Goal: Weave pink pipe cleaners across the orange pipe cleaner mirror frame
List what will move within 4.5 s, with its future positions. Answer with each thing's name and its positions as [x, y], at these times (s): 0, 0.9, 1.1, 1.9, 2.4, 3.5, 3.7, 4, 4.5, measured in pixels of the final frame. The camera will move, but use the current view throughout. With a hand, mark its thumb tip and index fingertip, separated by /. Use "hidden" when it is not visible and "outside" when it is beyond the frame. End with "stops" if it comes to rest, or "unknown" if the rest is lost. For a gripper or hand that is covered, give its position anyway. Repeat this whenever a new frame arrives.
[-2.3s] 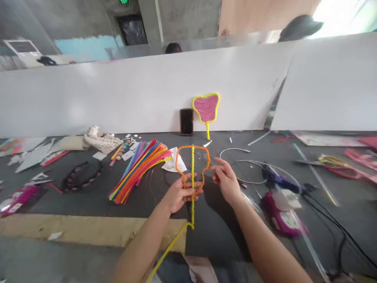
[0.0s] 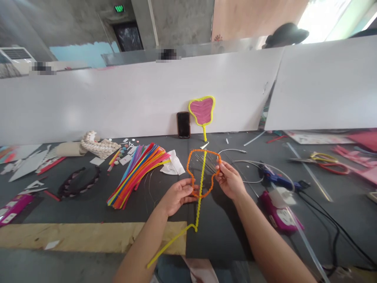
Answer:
orange pipe cleaner frame with yellow stem: [202, 181] [200, 213] [201, 218] [201, 215] [196, 216] [209, 220] [209, 220] [209, 209] [211, 185]
left hand: [194, 187]/[196, 181] [185, 177]/[185, 175] [190, 182]/[190, 172] [188, 175]/[193, 172] [189, 174]/[194, 172] [197, 179]/[198, 173] [198, 179]/[199, 175] [198, 173]/[192, 163] [208, 216]/[207, 215]
right hand: [219, 164]/[218, 162] [205, 176]/[202, 173] [204, 178]/[201, 175] [205, 176]/[202, 173] [204, 176]/[201, 173] [203, 178]/[197, 176] [205, 177]/[199, 177] [212, 169]/[208, 169] [233, 157]/[229, 156]

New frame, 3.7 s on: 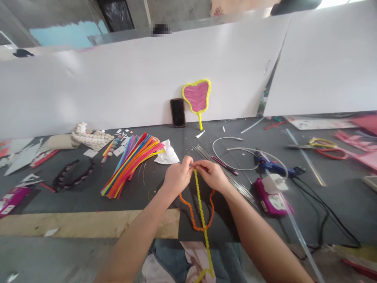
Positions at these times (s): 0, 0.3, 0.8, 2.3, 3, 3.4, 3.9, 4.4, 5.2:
orange pipe cleaner frame with yellow stem: [200, 208] [200, 197] [203, 174] [158, 149] [159, 144] [159, 148] [159, 149] [150, 149] [145, 150]
left hand: [190, 168]/[191, 164] [189, 163]/[183, 152] [199, 204]/[198, 203] [179, 166]/[175, 161] [182, 170]/[177, 157] [181, 169]/[177, 157] [182, 169]/[179, 159] [180, 166]/[174, 159] [182, 166]/[173, 162]
right hand: [196, 166]/[191, 166] [204, 158]/[201, 158] [226, 145]/[222, 144] [185, 176]/[186, 179] [187, 175]/[187, 179] [186, 174]/[184, 174] [181, 178]/[180, 180] [181, 178]/[179, 184] [187, 174]/[184, 176]

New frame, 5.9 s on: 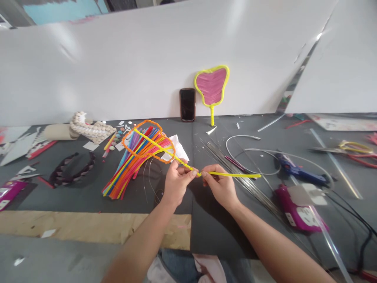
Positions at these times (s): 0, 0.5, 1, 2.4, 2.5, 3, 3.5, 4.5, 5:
orange pipe cleaner frame with yellow stem: [158, 146] [162, 147] [154, 148] [157, 139] [165, 134] [189, 132] [203, 127] [238, 138] [236, 137]
left hand: [198, 171]/[186, 163] [198, 171]/[187, 164] [194, 168]/[183, 162] [196, 169]/[193, 169] [196, 170]/[196, 169] [202, 175]/[204, 167] [201, 179]/[206, 166] [207, 180]/[207, 184] [212, 186]/[208, 187]
right hand: [202, 172]/[204, 174] [199, 172]/[201, 176] [198, 174]/[197, 174] [199, 173]/[200, 169] [198, 174]/[199, 170] [199, 173]/[198, 172] [209, 166]/[202, 164] [215, 165]/[215, 175] [212, 167]/[214, 174]

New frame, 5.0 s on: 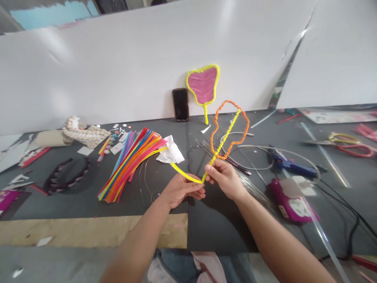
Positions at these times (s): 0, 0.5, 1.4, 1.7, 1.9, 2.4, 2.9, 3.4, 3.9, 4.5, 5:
orange pipe cleaner frame with yellow stem: [227, 135] [206, 145] [142, 157] [137, 158] [139, 158] [141, 158] [142, 158] [139, 161] [145, 160] [143, 166] [146, 167]
left hand: [205, 184]/[203, 186] [207, 191]/[202, 192] [190, 167]/[188, 172] [189, 166]/[187, 171] [190, 168]/[187, 171] [190, 168]/[190, 171] [191, 170]/[191, 173] [185, 165]/[184, 168] [190, 168]/[190, 171] [188, 167]/[187, 169] [190, 170]/[188, 173]
right hand: [205, 166]/[207, 173] [198, 177]/[202, 183] [196, 177]/[190, 176] [196, 173]/[195, 175] [195, 171]/[197, 175] [196, 170]/[197, 174] [196, 172]/[195, 175] [197, 174]/[193, 174] [195, 174]/[192, 173] [198, 173]/[194, 166] [200, 173]/[193, 173]

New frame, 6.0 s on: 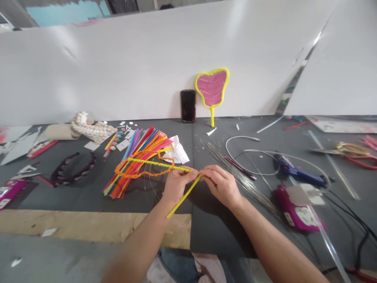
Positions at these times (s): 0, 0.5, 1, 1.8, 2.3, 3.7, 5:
orange pipe cleaner frame with yellow stem: [154, 164] [150, 163] [150, 157] [155, 148] [154, 146] [155, 145] [167, 142]
right hand: [204, 176]/[198, 174] [202, 175]/[202, 178] [203, 173]/[204, 178] [199, 172]/[201, 176] [198, 175]/[198, 175] [199, 177]/[199, 176] [203, 176]/[205, 181]

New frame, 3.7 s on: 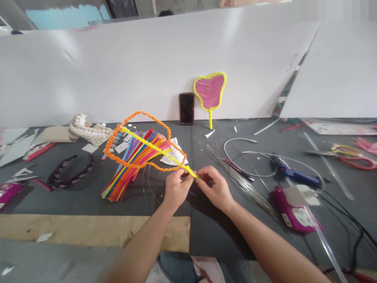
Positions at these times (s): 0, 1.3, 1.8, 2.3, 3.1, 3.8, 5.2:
orange pipe cleaner frame with yellow stem: [154, 147] [166, 144] [168, 145] [173, 145] [200, 130] [196, 132] [209, 130]
left hand: [193, 173]/[193, 175] [197, 176]/[199, 180] [196, 176]/[199, 179] [200, 178]/[200, 184] [203, 177]/[201, 178] [204, 177]/[204, 183] [203, 178]/[203, 179]
right hand: [198, 179]/[198, 178] [201, 178]/[204, 183] [200, 179]/[203, 182] [202, 184]/[200, 187] [203, 172]/[203, 175] stops

